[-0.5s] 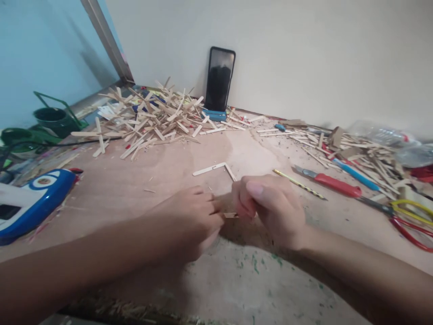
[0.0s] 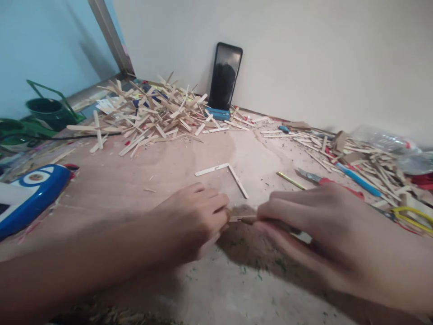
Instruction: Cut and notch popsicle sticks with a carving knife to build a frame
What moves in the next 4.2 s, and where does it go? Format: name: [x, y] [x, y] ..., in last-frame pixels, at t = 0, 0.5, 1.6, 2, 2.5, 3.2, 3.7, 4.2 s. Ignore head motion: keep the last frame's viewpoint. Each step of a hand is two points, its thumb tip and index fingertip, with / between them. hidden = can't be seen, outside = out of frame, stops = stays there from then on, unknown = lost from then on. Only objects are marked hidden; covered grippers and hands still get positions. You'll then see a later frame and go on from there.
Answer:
wooden-handled carving knife: hidden hidden [296, 199] [256, 194] [248, 200] [243, 203] [242, 204] [236, 201]
single popsicle stick: [237, 218] [238, 219] [237, 213] [233, 213] [231, 213] [230, 212] [232, 211] [234, 211]
left hand: [222, 220]/[217, 227] [218, 226]/[222, 230] [220, 209]/[218, 218] [222, 211]/[219, 219] [217, 214]/[219, 220] [216, 212]/[219, 219] [217, 220]/[210, 228] [218, 217]/[213, 226]

